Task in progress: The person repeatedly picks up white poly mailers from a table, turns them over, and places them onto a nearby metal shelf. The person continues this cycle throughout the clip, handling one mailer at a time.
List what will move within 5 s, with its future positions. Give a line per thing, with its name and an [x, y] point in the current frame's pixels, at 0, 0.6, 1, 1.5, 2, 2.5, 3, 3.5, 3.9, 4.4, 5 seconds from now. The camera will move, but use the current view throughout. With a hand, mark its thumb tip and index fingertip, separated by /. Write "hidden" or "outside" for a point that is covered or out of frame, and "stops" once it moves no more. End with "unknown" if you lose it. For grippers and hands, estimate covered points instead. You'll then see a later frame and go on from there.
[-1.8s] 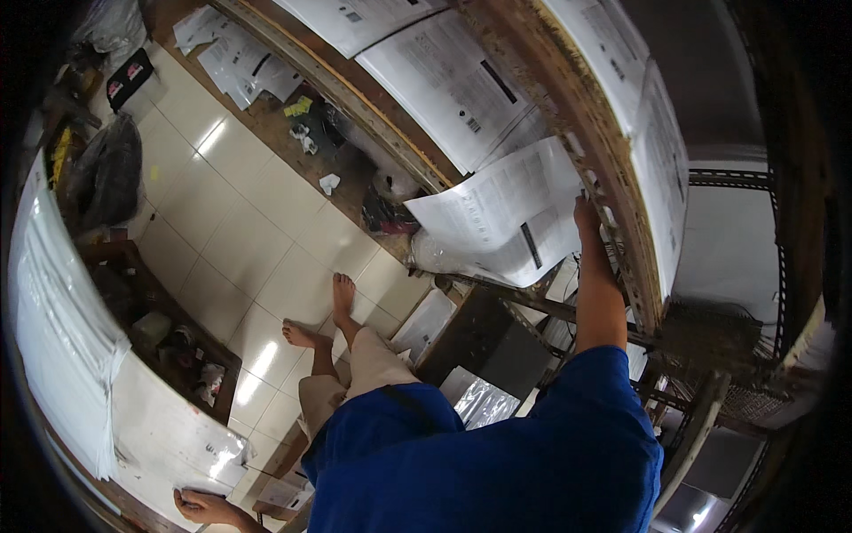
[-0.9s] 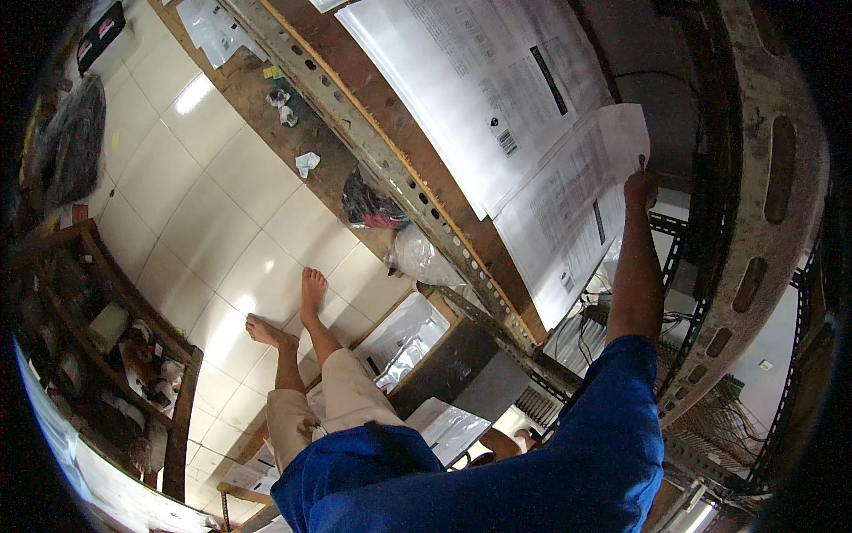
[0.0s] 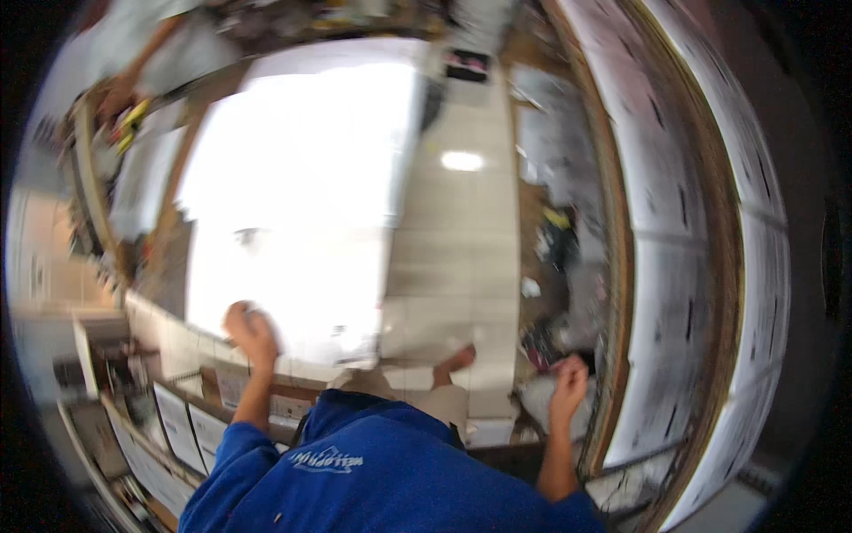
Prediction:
white printed poly mailer: hidden [50, 270] [50, 270] [95, 268] [93, 327] [126, 342] [127, 343] [130, 343] [124, 347] [154, 337] [161, 339]
left hand: [252, 319]/[242, 306] [259, 331]/[259, 324] [228, 311]/[221, 297] [224, 254]/[207, 236] [275, 336]/[278, 330] [304, 400]/[310, 390] [308, 404]/[313, 393] [310, 409]/[309, 396] [268, 404]/[262, 399] [225, 364]/[221, 363] [202, 339]/[201, 338]
right hand: [568, 368]/[568, 365] [430, 375]/[432, 372] [440, 374]/[441, 374] [441, 394]/[442, 395] [418, 402]/[420, 401] [337, 369]/[331, 358] [325, 344]/[330, 340] [327, 342]/[334, 339] [335, 342]/[341, 339] [342, 345]/[349, 342] [347, 355]/[355, 351]

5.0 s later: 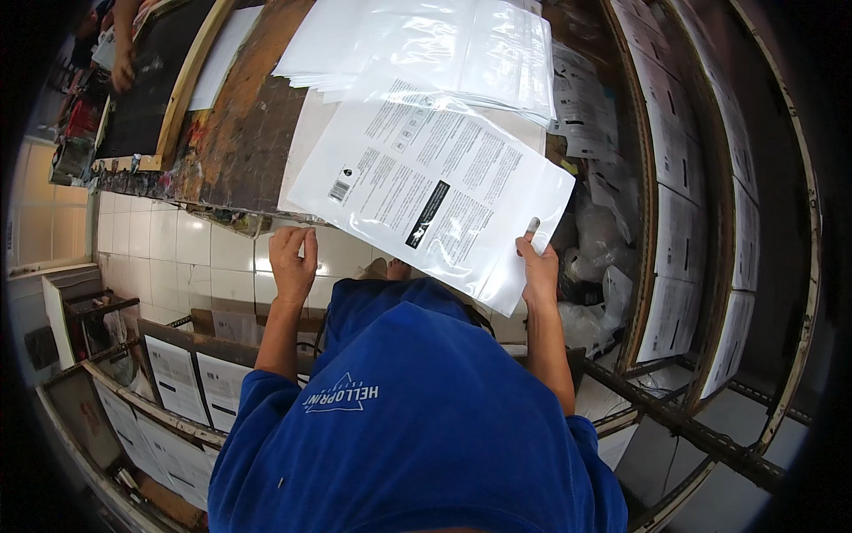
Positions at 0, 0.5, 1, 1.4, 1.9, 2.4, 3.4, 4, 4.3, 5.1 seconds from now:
white printed poly mailer: [433, 187] [428, 185] [433, 176] [440, 174] [449, 177] [470, 194] [566, 273] [584, 306] [583, 318] [558, 325]
white printed poly mailer: [221, 56] [221, 56] [221, 56] [221, 56] [221, 56] [221, 56] [221, 56] [221, 56] [221, 56] [337, 106]
left hand: [310, 233]/[309, 232] [303, 225]/[303, 223] [285, 212]/[286, 210] [276, 204]/[277, 207] [276, 201]/[276, 206] [285, 195]/[284, 202] [293, 176]/[291, 179] [292, 174]/[290, 176] [267, 129]/[242, 108] [373, 197]/[378, 175]
right hand: [519, 241]/[522, 238] [518, 240]/[522, 237] [523, 237]/[527, 234] [531, 237]/[535, 236] [539, 241]/[543, 240] [578, 264]/[582, 260] [654, 315]/[668, 298] [659, 338]/[672, 316] [643, 336]/[660, 317] [610, 356]/[623, 349]

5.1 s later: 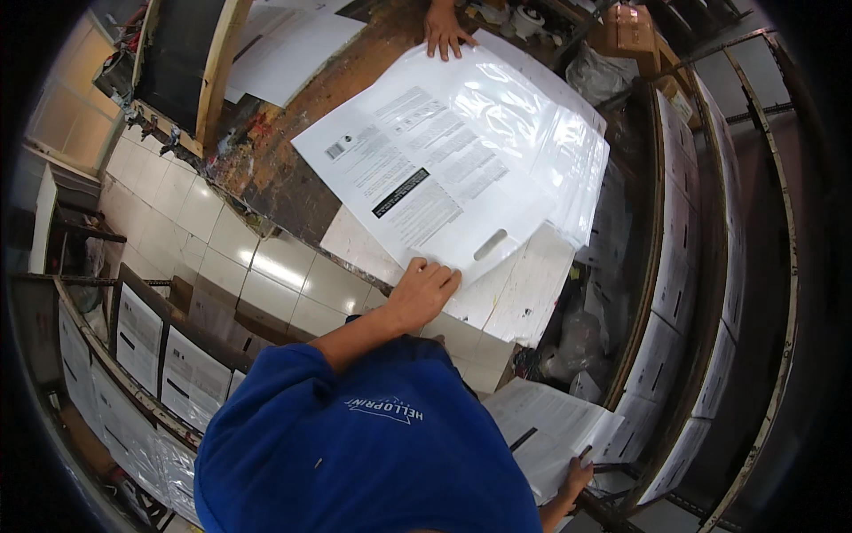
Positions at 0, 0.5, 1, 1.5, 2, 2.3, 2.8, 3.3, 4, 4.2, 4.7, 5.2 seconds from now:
white printed poly mailer: [549, 429] [530, 424] [540, 429] [569, 422] [606, 431] [646, 446] [661, 495] outside outside outside outside outside
white printed poly mailer: [423, 173] [439, 204] [441, 223] [441, 236] [443, 249] [440, 250] [451, 233] [484, 262] [511, 309] [517, 311] [588, 385] [518, 475]
left hand: [444, 290]/[456, 272] [449, 328]/[463, 311] [454, 342]/[461, 331] [461, 358]/[473, 344] [465, 372]/[479, 359] [462, 371]/[476, 361] [465, 348]/[465, 340] [519, 369]/[511, 358] [562, 399]/[560, 371] [564, 404]/[563, 372] [563, 484]/[588, 486] [457, 532]/outside
right hand: [574, 457]/[585, 452] [552, 446]/[559, 441] [571, 450]/[580, 443] [615, 447]/[621, 443] [671, 454]/[675, 447] [714, 479]/[725, 469] unknown

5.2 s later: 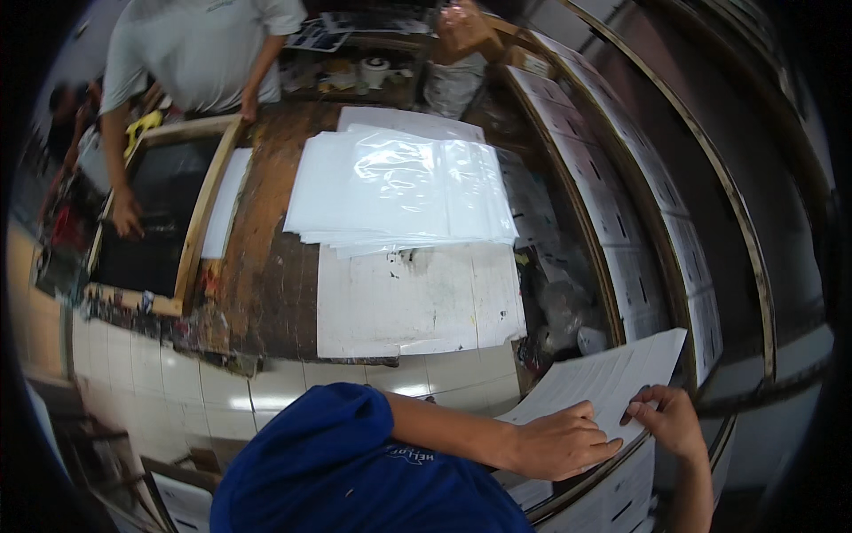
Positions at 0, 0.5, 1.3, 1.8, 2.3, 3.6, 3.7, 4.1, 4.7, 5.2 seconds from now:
white printed poly mailer: [599, 393] [691, 436] outside outside [669, 532] stops
white printed poly mailer: [226, 200] [226, 200] [226, 200] [226, 200] [226, 200] [364, 309] [366, 312] [377, 331] [393, 338] [412, 340]
left hand: [594, 461]/[623, 440] [510, 427]/[539, 416] [362, 379]/[358, 377] [347, 376]/[342, 377] [373, 387]/[375, 380] [406, 415]/[411, 409] [406, 420]/[412, 413] [398, 452]/[408, 443] [270, 367]/[273, 364] [263, 353]/[266, 352]
right hand: [638, 404]/[638, 408] [737, 494]/[744, 478] unknown

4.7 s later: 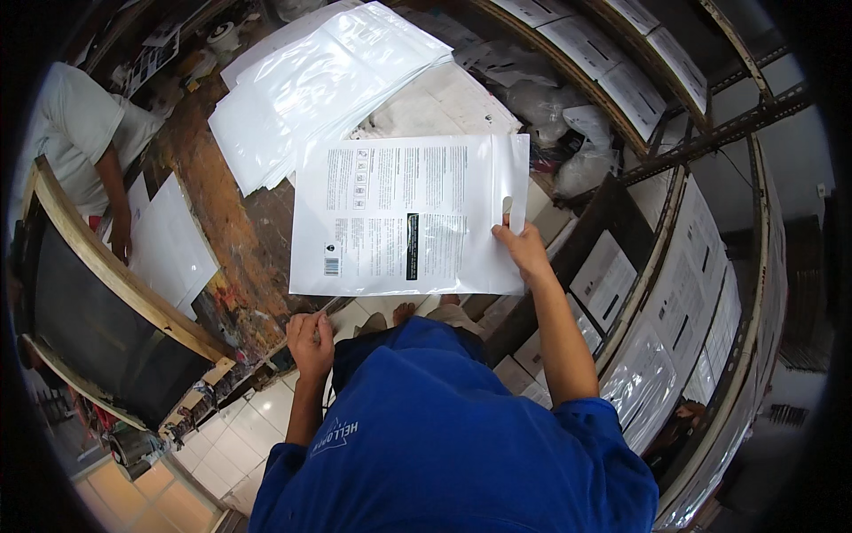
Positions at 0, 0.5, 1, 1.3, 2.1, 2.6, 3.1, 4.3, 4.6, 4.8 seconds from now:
white printed poly mailer: [409, 215] [424, 205] [427, 203] [428, 202] [445, 196] [474, 205] [656, 217] [722, 475] [722, 474] [723, 467]
left hand: [323, 319]/[323, 314] [309, 313]/[310, 310] [310, 312]/[311, 310] [311, 313]/[311, 309] [313, 312]/[312, 309] [315, 311]/[314, 309] [310, 302]/[305, 300] [303, 290]/[298, 290] [305, 291]/[300, 293] [306, 297]/[302, 297]
right hand: [495, 229]/[493, 224] [511, 216]/[509, 211] [516, 209]/[514, 205] [518, 205]/[517, 201] [532, 193]/[534, 191] [559, 198]/[563, 190] [758, 225]/[754, 202] [733, 460]/[738, 462] [737, 461]/[742, 459] [744, 454]/[754, 452]

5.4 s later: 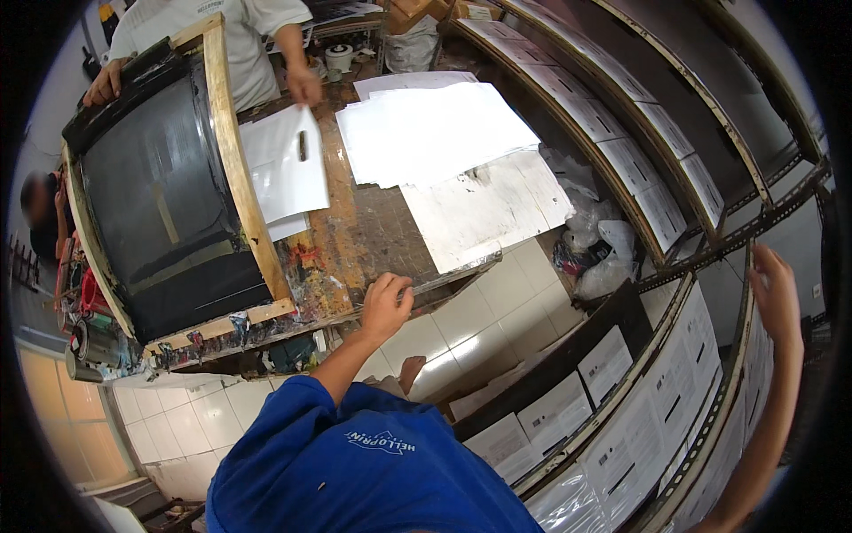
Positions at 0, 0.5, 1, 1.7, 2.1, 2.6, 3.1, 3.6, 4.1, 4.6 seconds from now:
white printed poly mailer: [282, 163] [282, 163] [356, 217] [419, 300] [438, 310] [480, 316] [535, 358] [565, 393] [591, 511] hidden
left hand: [409, 292]/[409, 284] [436, 225]/[433, 196] [446, 260]/[446, 258] [476, 396]/[483, 387] [421, 408]/[426, 404] [362, 376]/[362, 377] [332, 376]/[330, 378] [336, 371]/[335, 372] [338, 375]/[338, 375] [343, 376]/[340, 376]
right hand: [757, 274]/[759, 250] [506, 300]/[508, 287] [481, 385]/[482, 383] [494, 326]/[498, 320] [506, 332]/[508, 326] [566, 336]/[565, 326] [627, 355]/[626, 352] [655, 348]/[650, 342] [696, 359]/[689, 346] [754, 432]/[753, 423]

